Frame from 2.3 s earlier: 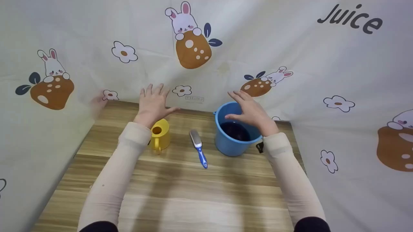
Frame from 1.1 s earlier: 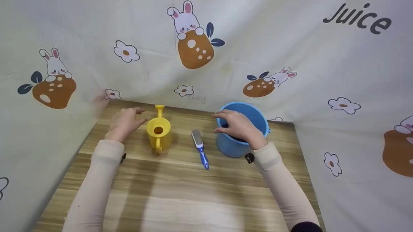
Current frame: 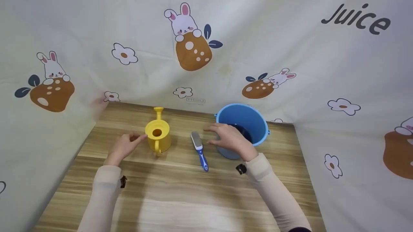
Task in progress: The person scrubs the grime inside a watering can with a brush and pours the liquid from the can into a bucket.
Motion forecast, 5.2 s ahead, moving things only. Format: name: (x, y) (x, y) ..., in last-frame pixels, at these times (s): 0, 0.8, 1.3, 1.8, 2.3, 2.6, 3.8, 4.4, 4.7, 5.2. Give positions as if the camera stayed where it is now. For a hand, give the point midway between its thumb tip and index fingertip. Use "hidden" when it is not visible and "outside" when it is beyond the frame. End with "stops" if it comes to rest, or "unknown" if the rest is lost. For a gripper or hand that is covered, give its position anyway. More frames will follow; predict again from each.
blue-handled brush: (199, 151) (199, 151) (199, 151) (199, 151) (199, 151) (200, 151) (200, 151) (200, 151) (200, 148) (204, 143)
left hand: (140, 137) (150, 149) (155, 151) (158, 151) (158, 150) (158, 150) (161, 148) (161, 148) (163, 149) (167, 152)
right hand: (203, 138) (199, 143) (197, 149) (195, 156) (195, 161) (196, 162) (201, 166) (202, 166) (202, 159) (208, 151)

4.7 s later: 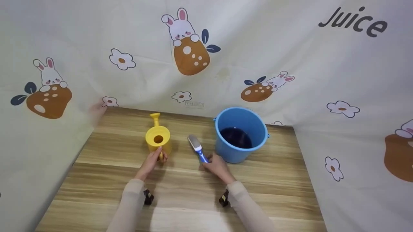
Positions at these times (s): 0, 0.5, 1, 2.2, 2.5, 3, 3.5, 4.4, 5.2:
yellow watering can: (159, 140) (158, 141) (161, 141) (170, 143) stops
blue-handled brush: (199, 152) (203, 147) (203, 143) (198, 146) (198, 147) (199, 147) (198, 142) (191, 138) (189, 137)
left hand: (162, 154) (166, 158) (167, 157) (172, 160) (173, 160) stops
right hand: (202, 164) (207, 155) (212, 154) (210, 152) (211, 151) (211, 148) (207, 141) (197, 134) (195, 133)

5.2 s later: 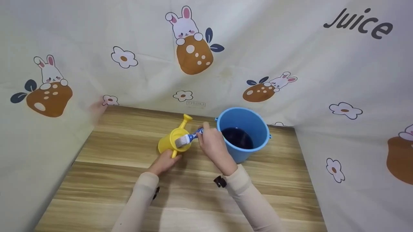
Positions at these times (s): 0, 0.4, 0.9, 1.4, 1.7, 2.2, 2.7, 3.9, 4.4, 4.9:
blue-handled brush: (191, 137) (191, 137) (190, 138) (189, 138) (189, 139) (187, 140) (187, 140) (188, 144) (185, 146) (188, 149)
right hand: (197, 133) (196, 133) (195, 134) (194, 133) (194, 134) (191, 135) (190, 135) (185, 146) (185, 149) (184, 151)

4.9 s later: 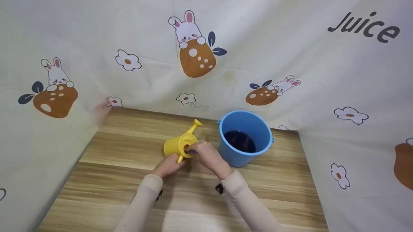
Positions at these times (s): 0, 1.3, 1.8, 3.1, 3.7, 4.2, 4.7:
right hand: (186, 153) (188, 148) (186, 150) (186, 154) (193, 149) (193, 149) (188, 150)

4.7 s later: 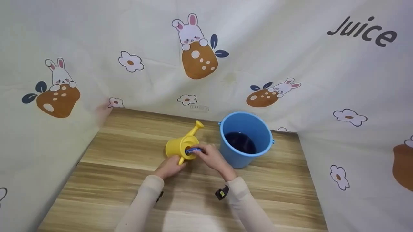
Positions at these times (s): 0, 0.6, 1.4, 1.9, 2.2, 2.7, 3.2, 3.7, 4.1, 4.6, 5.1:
right hand: (189, 151) (194, 150) (201, 149) (197, 150) (194, 150) (194, 155) (192, 153) (192, 155) stops

